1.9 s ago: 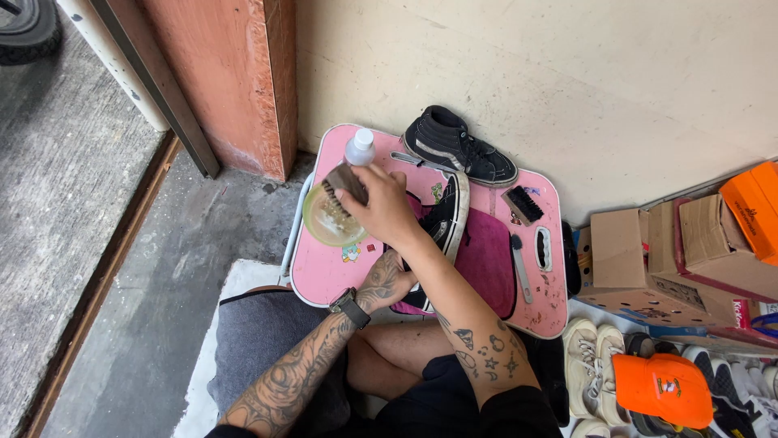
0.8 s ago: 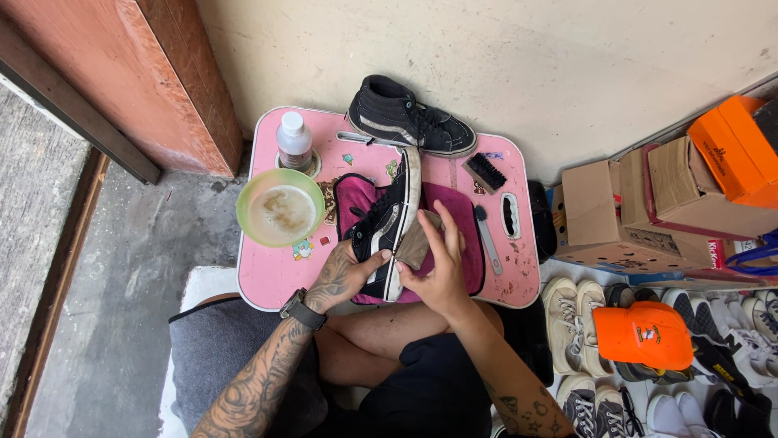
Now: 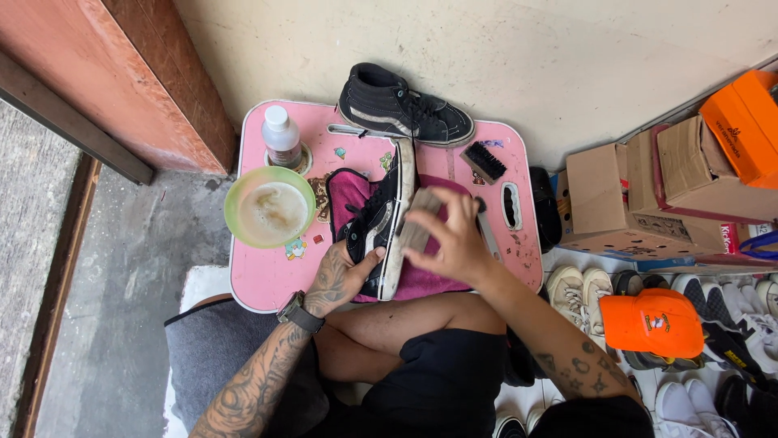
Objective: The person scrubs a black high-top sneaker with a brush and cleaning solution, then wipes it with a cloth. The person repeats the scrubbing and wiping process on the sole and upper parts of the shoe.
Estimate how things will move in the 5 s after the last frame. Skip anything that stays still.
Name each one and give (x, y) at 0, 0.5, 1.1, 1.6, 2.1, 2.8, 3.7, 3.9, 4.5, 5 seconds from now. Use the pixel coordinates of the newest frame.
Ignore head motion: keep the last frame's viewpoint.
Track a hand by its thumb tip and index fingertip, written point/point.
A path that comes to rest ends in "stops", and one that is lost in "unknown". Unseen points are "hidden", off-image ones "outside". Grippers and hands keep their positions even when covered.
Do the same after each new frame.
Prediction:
black high-top sneaker: (383, 221) (386, 220) (405, 241) (418, 238) (414, 247) (414, 245) (421, 238) (414, 243) stops
wooden scrub brush: (418, 221) (392, 288) (471, 211) (401, 289) (452, 239) (464, 224) (404, 302) (449, 238) (455, 220) (477, 183)
left hand: (381, 247)/(372, 260) (382, 244)/(375, 262) (400, 259)/(389, 265) (400, 259)/(383, 273) (403, 259)/(383, 273) (407, 257)/(389, 271) (412, 253)/(393, 269) stops
right hand: (403, 252)/(407, 214) (387, 321)/(372, 285) (444, 239)/(459, 197) (384, 320)/(387, 284) (428, 260)/(441, 229) (436, 245)/(452, 213) (388, 336)/(385, 299) (425, 257)/(435, 224) (434, 243)/(440, 204) (454, 205)/(465, 165)

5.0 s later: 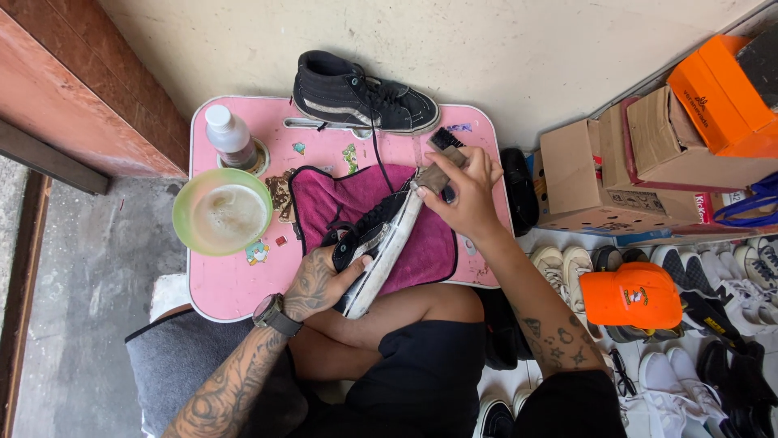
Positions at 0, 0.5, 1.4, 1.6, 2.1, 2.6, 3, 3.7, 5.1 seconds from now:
wooden scrub brush: (439, 172) (382, 275) (418, 237) (354, 320) (395, 272) (397, 261) (394, 265) (362, 316) (354, 319)
right hand: (418, 196)/(425, 154) (365, 309)/(358, 270) (391, 261)/(402, 222) (346, 352)/(332, 318) (369, 297)/(371, 260) (379, 281)/(381, 250) (372, 283)/(374, 250) (343, 349)/(340, 309) (339, 349)/(333, 312)

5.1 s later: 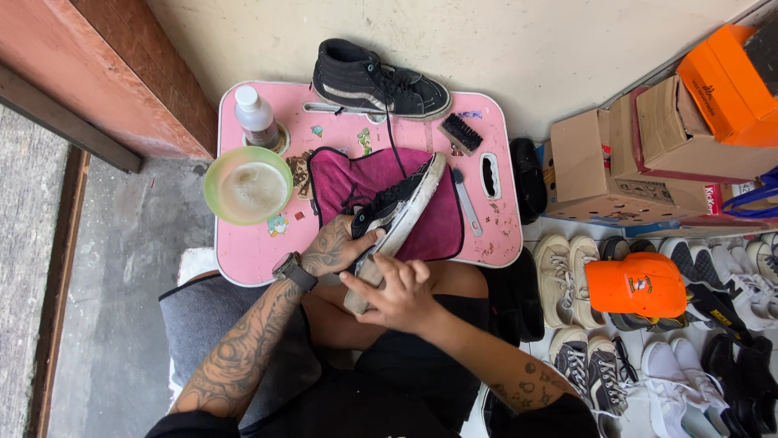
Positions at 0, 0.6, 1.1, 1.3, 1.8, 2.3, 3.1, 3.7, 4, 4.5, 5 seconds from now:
wooden scrub brush: (365, 286) (440, 191) (435, 152) (450, 151) (424, 193) (419, 202) (438, 164) (447, 146) (453, 141) (418, 201) (426, 201)
left hand: (381, 228)/(362, 243) (377, 228)/(361, 243) (385, 213)/(366, 233) (385, 215)/(366, 233) (387, 220)/(365, 239) (389, 218)/(367, 237) (388, 213)/(367, 233) (392, 217)/(369, 238) (391, 216)/(368, 236) (386, 220)/(366, 239) (382, 223)/(363, 241)
right hand: (351, 313)/(345, 279) (418, 211)/(433, 172) (417, 169)/(424, 132) (438, 168)/(445, 129) (408, 223)/(403, 184) (399, 230)/(396, 189) (424, 191)/(422, 150) (429, 172)/(434, 136) (432, 164)/(441, 121) (406, 234)/(398, 193) (402, 226)/(411, 187)

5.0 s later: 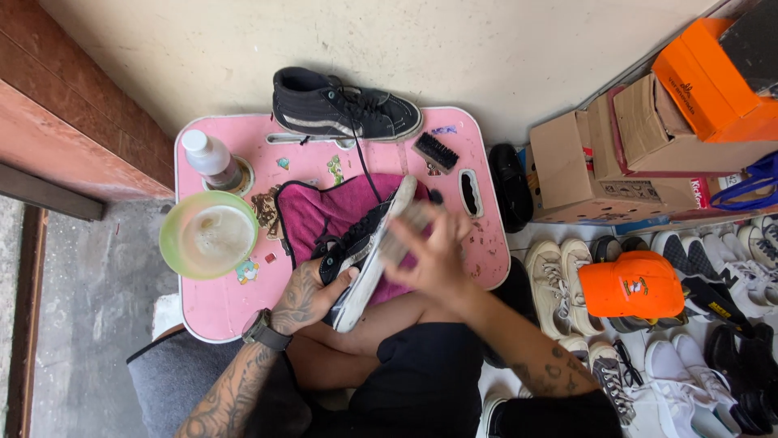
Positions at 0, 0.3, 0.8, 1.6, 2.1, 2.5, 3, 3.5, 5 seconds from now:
wooden scrub brush: (404, 235) (410, 230) (397, 263) (399, 258) (350, 340) (376, 298) (375, 298) (384, 261) (436, 160)
right hand: (381, 262)/(386, 222) (386, 253)/(393, 214) (379, 289)/(379, 251) (375, 281)/(385, 244) (339, 370)/(332, 342) (357, 320)/(363, 292) (348, 317)/(362, 289) (365, 281)/(361, 246) (418, 181)/(425, 143)

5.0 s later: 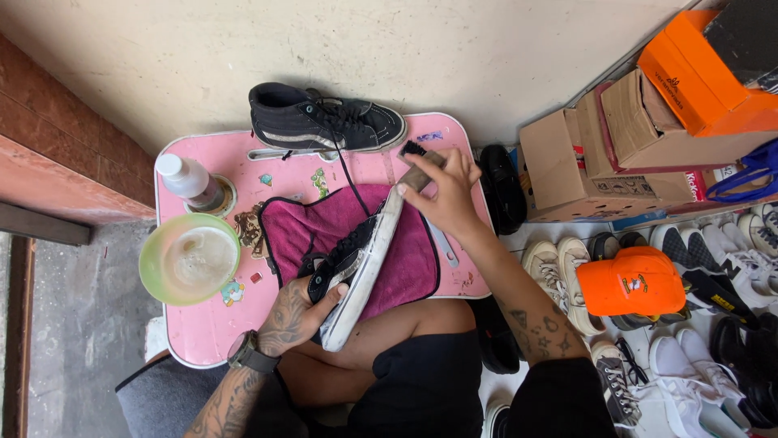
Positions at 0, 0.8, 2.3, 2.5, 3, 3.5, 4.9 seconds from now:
black high-top sneaker: (355, 268) (316, 269) (297, 378) (323, 368) (342, 263) (351, 270) (325, 282)
wooden scrub brush: (419, 173) (429, 193) (390, 359) (452, 235) (480, 242) (478, 257) (472, 259)
left hand: (351, 275)/(330, 303) (406, 224)/(390, 222) (375, 374)/(370, 324) (365, 361)/(370, 319) (378, 183)/(351, 182) (336, 259)/(320, 226) (324, 272)/(314, 294)
right hand: (403, 195)/(406, 156) (425, 196)/(425, 171) (367, 398)/(363, 335) (443, 234)/(447, 211) (472, 242)/(492, 230) (477, 275)/(493, 263) (344, 202)/(372, 169)

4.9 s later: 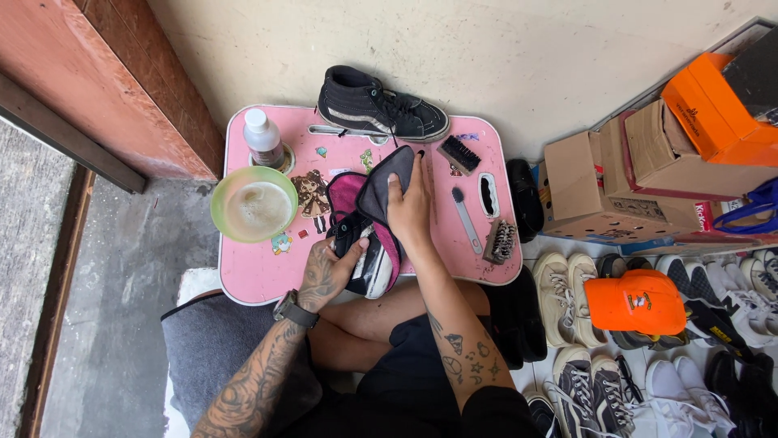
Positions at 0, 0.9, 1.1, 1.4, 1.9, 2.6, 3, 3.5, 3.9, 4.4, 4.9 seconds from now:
black high-top sneaker: (366, 246) (373, 223) (374, 222) (376, 222) (370, 225) (370, 225) (375, 222) (364, 268) (381, 222) (380, 220) (372, 248)
magenta and gray cloth: (379, 197) (395, 212) (395, 213) (408, 228) stops
gray and yellow cloth: (221, 355) (221, 355) (221, 355) (221, 355) (221, 355) (313, 374) (436, 316) (396, 229) (397, 292) (387, 307) (466, 272)
left hand: (367, 236)/(354, 256) (366, 229)/(355, 252) (361, 224)/(352, 250) (361, 227)/(352, 246) (245, 320)/(346, 292) (235, 359)/(239, 374) (339, 256)/(326, 239) (355, 234)/(353, 257) (350, 234)/(352, 258) (376, 236)/(375, 237) (367, 276)/(371, 260)
right hand: (393, 176)/(421, 151) (397, 205)/(400, 199) (388, 226)/(389, 221) (425, 248)/(444, 240) (400, 337)/(390, 319) (356, 327)/(342, 326) (432, 304)/(429, 285) (389, 236)/(391, 198) (388, 313)/(377, 303) (409, 301)/(426, 287) (467, 275)/(484, 257)

